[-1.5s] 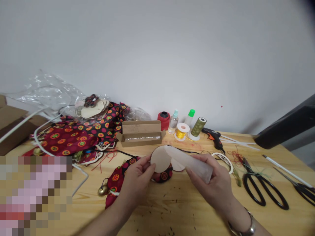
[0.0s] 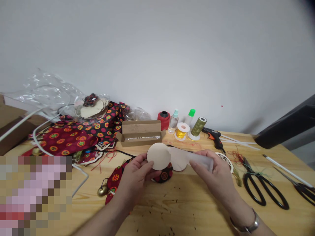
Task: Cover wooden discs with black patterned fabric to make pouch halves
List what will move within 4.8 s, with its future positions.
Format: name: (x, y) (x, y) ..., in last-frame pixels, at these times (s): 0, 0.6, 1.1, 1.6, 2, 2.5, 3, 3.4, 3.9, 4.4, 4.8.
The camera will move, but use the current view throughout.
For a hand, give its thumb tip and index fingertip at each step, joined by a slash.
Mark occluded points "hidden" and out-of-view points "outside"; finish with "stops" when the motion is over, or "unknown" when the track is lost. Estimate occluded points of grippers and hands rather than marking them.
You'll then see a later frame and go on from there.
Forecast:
round wooden disc: (158, 156) (158, 155) (157, 156) (158, 157) (159, 157) (158, 155) (158, 155) (159, 156) (160, 158) (170, 180) (166, 178)
translucent glue bottle: (192, 158) (193, 155) (193, 156) (192, 160) (192, 159) (192, 155) (193, 153) (197, 150) (200, 150) (204, 153) (202, 155)
left hand: (157, 160)/(155, 153) (156, 160)/(155, 153) (156, 160)/(155, 153) (158, 160)/(155, 153) (158, 160)/(156, 153) (156, 160)/(155, 153) (155, 160)/(155, 153) (158, 161)/(157, 155) (158, 162)/(158, 156) (168, 182)/(168, 176) (167, 180)/(166, 169)
right hand: (191, 161)/(195, 159) (195, 155)/(199, 159) (193, 158)/(197, 158) (191, 161)/(195, 161) (191, 161)/(197, 162) (193, 157)/(199, 161) (204, 149)/(198, 151) (208, 153)/(206, 154) (215, 148)/(212, 153) (211, 152)/(206, 150) (207, 151)/(198, 152)

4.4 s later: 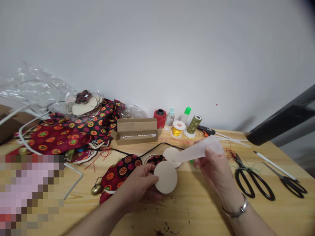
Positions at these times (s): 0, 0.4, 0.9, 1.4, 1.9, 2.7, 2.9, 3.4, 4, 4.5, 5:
round wooden disc: (165, 177) (162, 175) (167, 177) (166, 176) (167, 176) (162, 167) (163, 168) (162, 167) (161, 165) stops
translucent glue bottle: (198, 150) (196, 152) (199, 153) (196, 155) (194, 156) (198, 155) (197, 156) (197, 155) (199, 154) (197, 157) (201, 149)
left hand: (163, 179)/(163, 173) (162, 177)/(162, 166) (164, 180)/(162, 169) (166, 181)/(166, 166) (166, 181)/(166, 165) (161, 170)/(162, 158) (161, 171)/(162, 159) (160, 171)/(161, 158) (159, 170)/(161, 157) stops
right hand: (205, 148)/(200, 147) (201, 148)/(193, 149) (193, 156)/(197, 153) (189, 158)/(195, 155) (187, 158)/(193, 156) (190, 156)/(196, 156) (189, 156)/(197, 156) (189, 156)/(198, 156) (191, 154)/(198, 156) (188, 158)/(198, 158) (198, 148)/(200, 150)

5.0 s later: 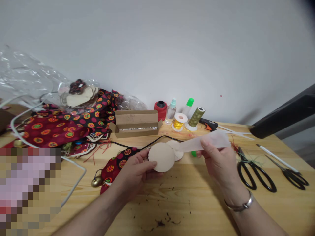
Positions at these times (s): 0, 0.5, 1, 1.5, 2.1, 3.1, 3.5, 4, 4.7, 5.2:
round wooden disc: (161, 157) (162, 158) (163, 160) (162, 157) (163, 156) (167, 171) (165, 176) (158, 189) stops
translucent glue bottle: (204, 142) (200, 148) (199, 149) (202, 141) (208, 137) (207, 138) (203, 138) (183, 170) (157, 158) (158, 158)
left hand: (160, 162)/(162, 148) (162, 163)/(163, 150) (164, 163)/(164, 150) (160, 161)/(162, 147) (161, 160)/(162, 147) (166, 174)/(170, 160) (158, 170)/(164, 160) (164, 156)/(178, 160) (164, 160)/(163, 147) (162, 160)/(163, 146)
right hand: (202, 141)/(203, 143) (191, 149)/(200, 150) (191, 150)/(201, 153) (204, 137)/(203, 138) (215, 129)/(214, 135) (218, 131)/(215, 135) (213, 135)/(211, 133) (184, 172)/(184, 157) (171, 150)/(169, 146) (172, 153)/(165, 154)

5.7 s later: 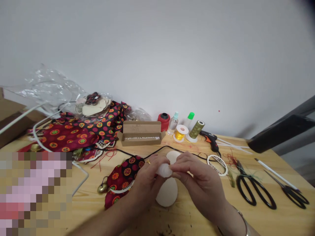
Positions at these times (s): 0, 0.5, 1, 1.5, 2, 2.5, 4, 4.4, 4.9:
translucent glue bottle: (164, 171) (164, 173) (165, 172) (147, 161) (151, 163) (164, 182) (164, 174) (167, 165) (168, 132)
green bottle cap: (197, 162) (197, 162) (197, 162) (197, 162) (197, 162) (190, 150) (172, 158) (175, 146) (172, 121)
left hand: (167, 172)/(169, 167) (167, 172)/(171, 169) (167, 171)/(171, 168) (151, 148)/(151, 151) (156, 152)/(156, 156) (174, 173)/(176, 171) (174, 175)/(176, 160) (170, 173)/(165, 149) (170, 173)/(170, 158)
right hand: (174, 172)/(167, 173) (172, 175)/(171, 177) (173, 174)/(171, 177) (184, 155)/(181, 158) (207, 155)/(205, 154) (192, 151)/(191, 144) (174, 175)/(174, 152) (167, 167)/(167, 165) (168, 134)/(169, 136)

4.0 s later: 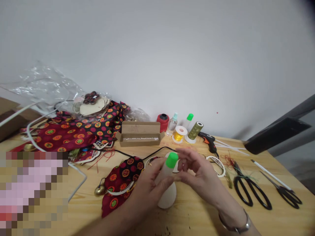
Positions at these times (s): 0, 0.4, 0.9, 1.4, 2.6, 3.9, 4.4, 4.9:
translucent glue bottle: (164, 176) (167, 167) (168, 133) stops
green bottle cap: (172, 159) (175, 148) (171, 122) stops
translucent glue bottle with label: (187, 125) (187, 125) (187, 125) (187, 125) (170, 170) (172, 174) (177, 188) (170, 187)
green bottle cap: (190, 117) (190, 117) (190, 117) (190, 117) (185, 150) (186, 166) (185, 178) (191, 161)
left hand: (174, 176)/(176, 161) (169, 174)/(164, 150) (169, 174)/(169, 159) (169, 177)/(170, 163) (174, 177)/(169, 157) (174, 182)/(170, 169) (184, 204)/(180, 204) (175, 196)/(178, 197)
right hand: (173, 176)/(173, 153) (166, 168)/(167, 167) (167, 134)/(168, 136) (177, 130)/(176, 123) (179, 158)/(183, 132) (177, 158)/(179, 171) (184, 167)/(180, 178) (196, 163)/(190, 159)

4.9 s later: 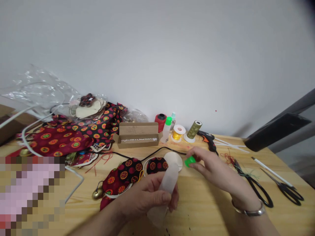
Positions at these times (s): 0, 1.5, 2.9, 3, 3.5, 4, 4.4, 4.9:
translucent glue bottle with label: (166, 189) (163, 170) (164, 168) (163, 167) (164, 165) (165, 165) (192, 147) (199, 146)
green bottle cap: (190, 161) (218, 140) (187, 143) stops
left hand: (172, 199)/(176, 199) (168, 172)/(168, 159) (166, 168)/(169, 162) (166, 167)/(168, 160) (164, 166)/(167, 158) (163, 164)/(166, 156) (165, 172)/(162, 172) (169, 212)/(163, 176)
right hand: (194, 163)/(188, 159) (222, 145)/(214, 132) (183, 155)/(183, 164) (172, 171)/(177, 171) (161, 182)/(168, 170) (163, 184)/(166, 169) (188, 162)/(187, 154) (198, 158)/(192, 153)

